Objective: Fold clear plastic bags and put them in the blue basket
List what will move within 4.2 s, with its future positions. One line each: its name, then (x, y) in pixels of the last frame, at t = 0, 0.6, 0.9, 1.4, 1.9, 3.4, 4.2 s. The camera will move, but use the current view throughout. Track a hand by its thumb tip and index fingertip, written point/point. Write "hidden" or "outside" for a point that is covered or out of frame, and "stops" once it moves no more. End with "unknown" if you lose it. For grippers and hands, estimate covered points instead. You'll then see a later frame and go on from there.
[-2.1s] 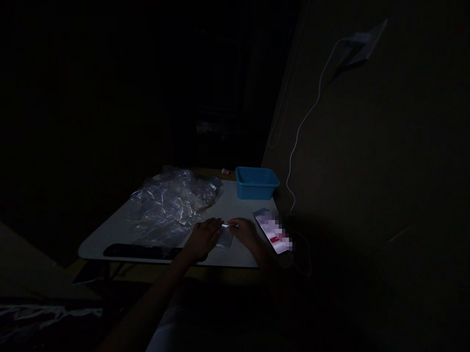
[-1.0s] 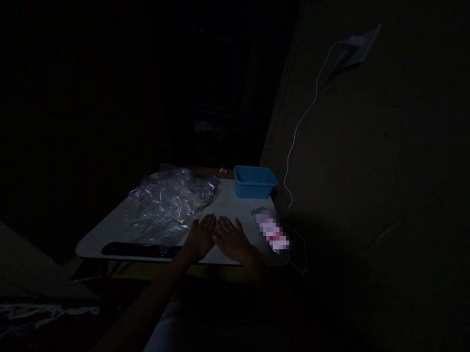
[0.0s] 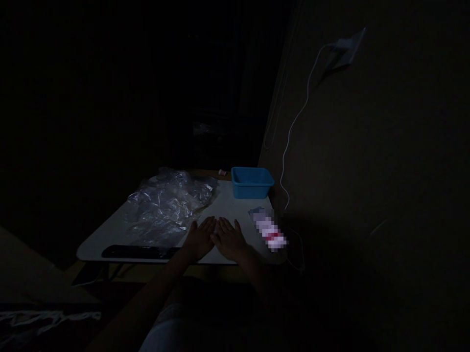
folded clear plastic bag: (216, 232) (216, 232) (218, 231) (217, 230) (217, 232) (224, 231) (225, 208)
left hand: (213, 236)/(217, 222) (214, 235)/(217, 222) (213, 236)/(217, 222) (214, 236)/(217, 222) (214, 235)/(217, 222) (218, 236)/(218, 219) (208, 223)/(213, 215)
right hand: (212, 236)/(216, 222) (214, 236)/(217, 221) (214, 235)/(220, 222) (215, 237)/(217, 224) (214, 237)/(218, 223) (225, 230)/(226, 223) (228, 211)/(226, 210)

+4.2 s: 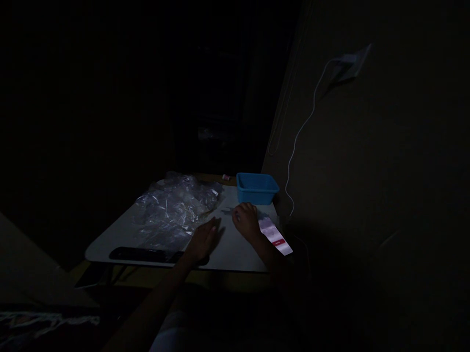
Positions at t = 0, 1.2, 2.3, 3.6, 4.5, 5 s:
folded clear plastic bag: (231, 213) (223, 235) (223, 235) (224, 234) (229, 233) (228, 234)
left hand: (214, 228)/(218, 220) (220, 240)/(224, 226) stops
right hand: (234, 216)/(232, 215) (220, 242)/(221, 229) (219, 243)/(222, 228) (220, 242)/(226, 227) (241, 233)/(236, 223) (240, 242)/(228, 230)

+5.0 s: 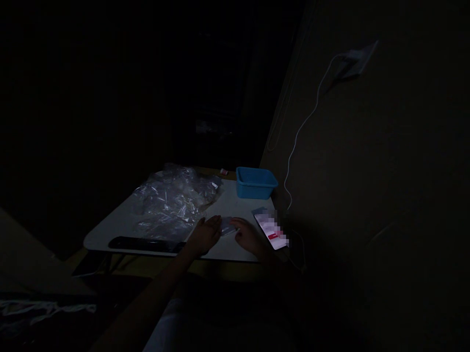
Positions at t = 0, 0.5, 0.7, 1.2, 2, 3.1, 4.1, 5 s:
folded clear plastic bag: (228, 226) (225, 224) (223, 223) (218, 217) (203, 208) (227, 206) (226, 220) (227, 213)
blue plastic basket: (256, 183) (256, 183) (256, 183) (255, 182) (238, 194) (237, 225) (234, 216) (236, 213)
left hand: (219, 231)/(223, 221) (216, 220)/(221, 219) (216, 221)/(221, 218) (214, 222)/(210, 228) (205, 214)/(204, 215) (227, 216)/(224, 220) (212, 202)/(213, 195) (210, 196)/(212, 192)
right hand: (239, 234)/(227, 222) (233, 226)/(227, 227) (232, 222)/(228, 221) (253, 195)/(251, 183) (245, 193)/(237, 191) (235, 202)/(236, 201) (226, 213)/(229, 211) (238, 233)/(234, 227)

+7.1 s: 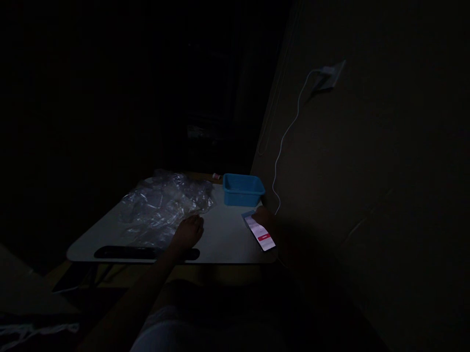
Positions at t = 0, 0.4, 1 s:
small clear plastic bag: (249, 217) (248, 219) (227, 226)
left hand: (201, 227)/(203, 221) (201, 227)/(203, 222) (220, 226)/(219, 215)

